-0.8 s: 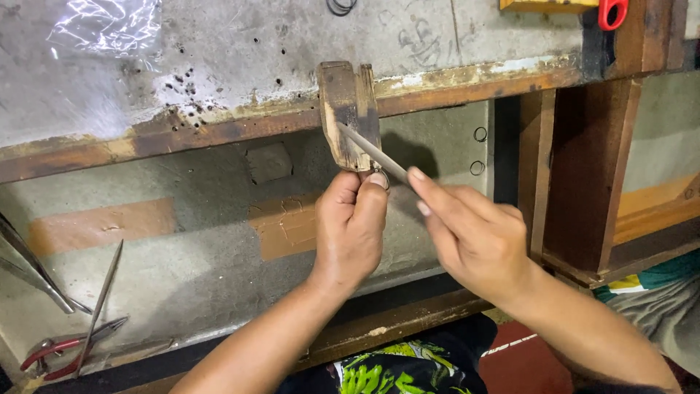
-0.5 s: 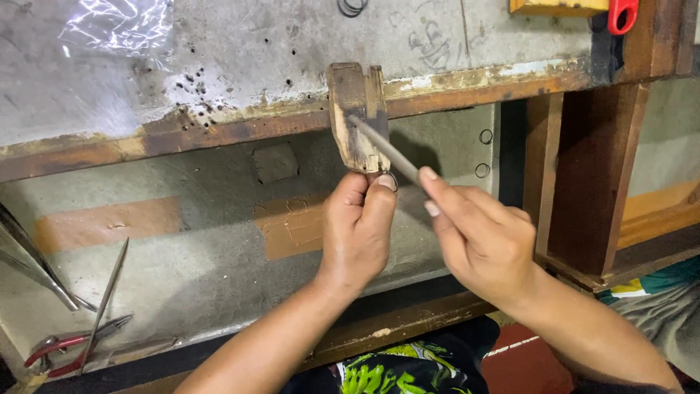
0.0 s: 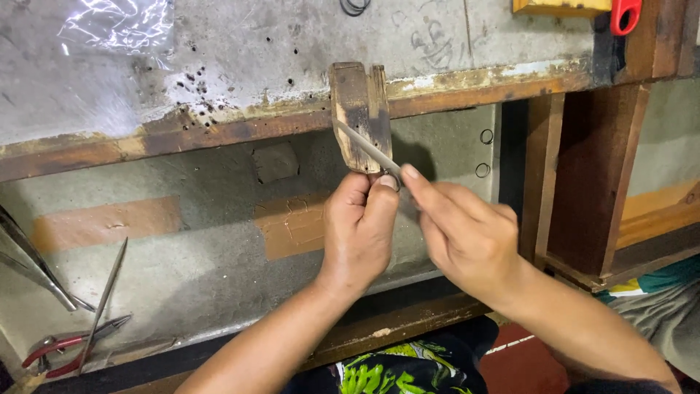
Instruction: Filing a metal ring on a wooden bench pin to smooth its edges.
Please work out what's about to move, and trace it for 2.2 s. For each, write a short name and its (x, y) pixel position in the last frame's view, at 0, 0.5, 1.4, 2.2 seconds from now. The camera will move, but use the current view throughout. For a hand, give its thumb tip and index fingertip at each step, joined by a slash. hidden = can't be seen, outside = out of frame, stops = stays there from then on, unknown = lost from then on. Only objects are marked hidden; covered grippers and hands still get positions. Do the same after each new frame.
metal hand file: (377, 154) (394, 170) (385, 140) (412, 191)
right hand: (435, 193)/(412, 175) (440, 208)/(429, 189) (426, 193)/(425, 165) (447, 228)/(436, 209)

